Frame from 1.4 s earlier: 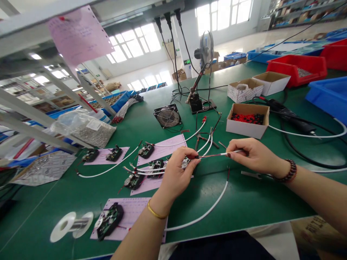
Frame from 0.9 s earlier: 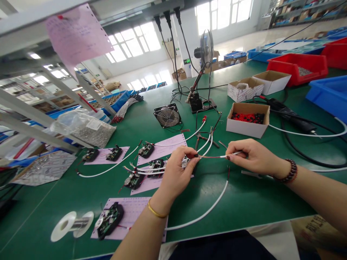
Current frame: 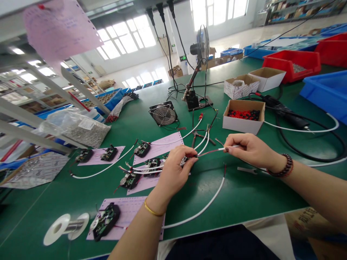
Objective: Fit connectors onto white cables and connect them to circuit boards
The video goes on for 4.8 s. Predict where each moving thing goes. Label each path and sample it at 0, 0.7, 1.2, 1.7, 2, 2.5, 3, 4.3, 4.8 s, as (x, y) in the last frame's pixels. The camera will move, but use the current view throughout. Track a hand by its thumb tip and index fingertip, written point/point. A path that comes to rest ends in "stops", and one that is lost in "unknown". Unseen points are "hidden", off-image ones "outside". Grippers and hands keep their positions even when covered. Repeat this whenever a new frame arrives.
white cable: (232, 147) (230, 149) (222, 160) (220, 164) (232, 134) (267, 132) (260, 107) (220, 159) (220, 161)
small black connector: (196, 156) (195, 156) (203, 161) (211, 166) hidden hidden hidden hidden hidden
left hand: (194, 158)/(196, 157) (195, 157)/(195, 157) (206, 161)/(203, 162) (211, 166)/(204, 168) (194, 144)/(194, 139) (240, 116)/(238, 113) (244, 120)/(242, 115) (206, 160)/(202, 158) (208, 163)/(206, 161)
right hand: (224, 150)/(228, 154) (223, 152)/(228, 157) (216, 162)/(220, 166) (213, 166)/(213, 168) (227, 135)/(226, 137) (272, 95)/(265, 102) (262, 103)/(256, 106) (215, 159)/(212, 162) (214, 163)/(209, 165)

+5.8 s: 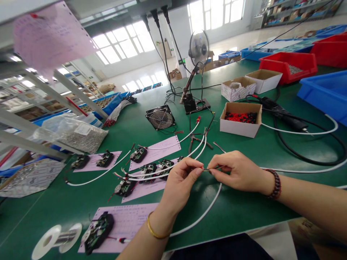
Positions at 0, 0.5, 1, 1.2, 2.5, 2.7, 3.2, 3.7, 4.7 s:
white cable: (218, 168) (218, 167) (219, 166) (218, 165) (217, 169) (218, 168) (212, 168) (215, 165) (208, 171)
small black connector: hidden hidden hidden hidden hidden hidden (217, 168) (207, 166) (210, 171)
left hand: (204, 169)/(202, 168) (203, 172)/(205, 170) (206, 170)/(205, 169) (206, 170)/(204, 167) (200, 169)/(205, 169) (202, 170)/(205, 171) (200, 168)/(201, 171) (199, 168)/(201, 166) (200, 172)/(201, 176)
right hand: (212, 171)/(211, 174) (213, 171)/(213, 174) (213, 169)/(211, 173) (212, 168)/(210, 171) (212, 171)/(208, 174) (211, 171)/(207, 172) (213, 172)/(206, 165) (210, 167)/(206, 166) (213, 171)/(214, 174)

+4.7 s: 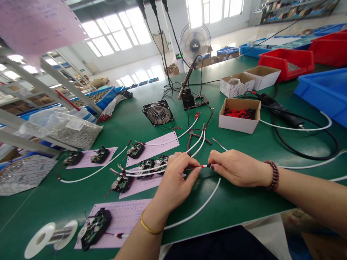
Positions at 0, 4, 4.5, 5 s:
white cable: (206, 166) (160, 161) (177, 162) (177, 162)
white cable: (290, 168) (290, 168) (260, 188) (321, 130)
right hand: (212, 167)/(212, 169) (148, 165)/(150, 164) (230, 152)/(234, 154) (278, 74)/(277, 75)

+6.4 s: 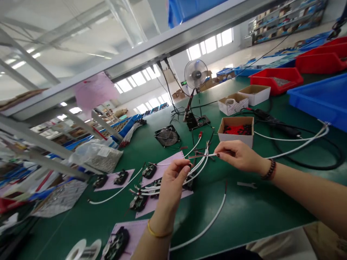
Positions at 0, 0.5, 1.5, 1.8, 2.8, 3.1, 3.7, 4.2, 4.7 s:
white cable: (274, 157) (245, 160) (250, 160) (248, 165) (252, 164) (271, 136) (278, 137) (283, 137) (247, 156)
small black connector: (191, 165) (185, 170) (194, 175) (198, 175) (209, 177) hidden hidden hidden (216, 159)
left hand: (191, 167)/(187, 163) (184, 171)/(182, 170) (193, 177)/(196, 173) (203, 180)/(203, 181) (202, 178)/(200, 183) (210, 139)/(212, 135) unknown
right hand: (217, 155)/(216, 158) (217, 164)/(216, 168) (216, 168)/(216, 171) (212, 178)/(215, 181) (210, 177)/(211, 181) (238, 121)/(239, 122) unknown

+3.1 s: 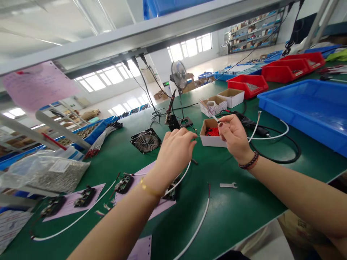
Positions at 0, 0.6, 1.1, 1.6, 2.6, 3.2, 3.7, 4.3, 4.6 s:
white cable: (249, 140) (251, 141) (252, 142) (234, 158) (220, 161) (221, 162) stops
small black connector: hidden hidden hidden (200, 165) (199, 173) (199, 176) (198, 173) (198, 177) (198, 178)
small red connector: hidden hidden hidden (163, 181) (163, 188) stops

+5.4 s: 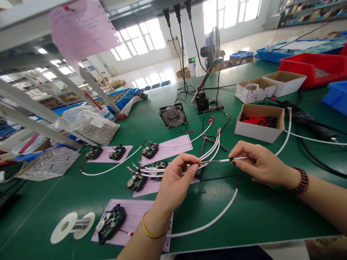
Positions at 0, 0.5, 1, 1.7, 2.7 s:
white cable: (277, 154) (271, 162) (270, 164) stops
small black connector: (231, 160) (222, 169) (220, 170) (222, 173) (218, 177)
small red connector: (198, 162) (205, 167) (212, 172) (215, 174) (214, 178)
left hand: (197, 165)/(198, 164) (206, 170)/(213, 171) (208, 171)/(209, 175) (211, 175)/(213, 179) (211, 179)/(212, 181)
right hand: (233, 163)/(232, 162) (226, 169)/(224, 169) (223, 171)/(221, 170) (224, 175)/(224, 175) (223, 175)/(220, 173)

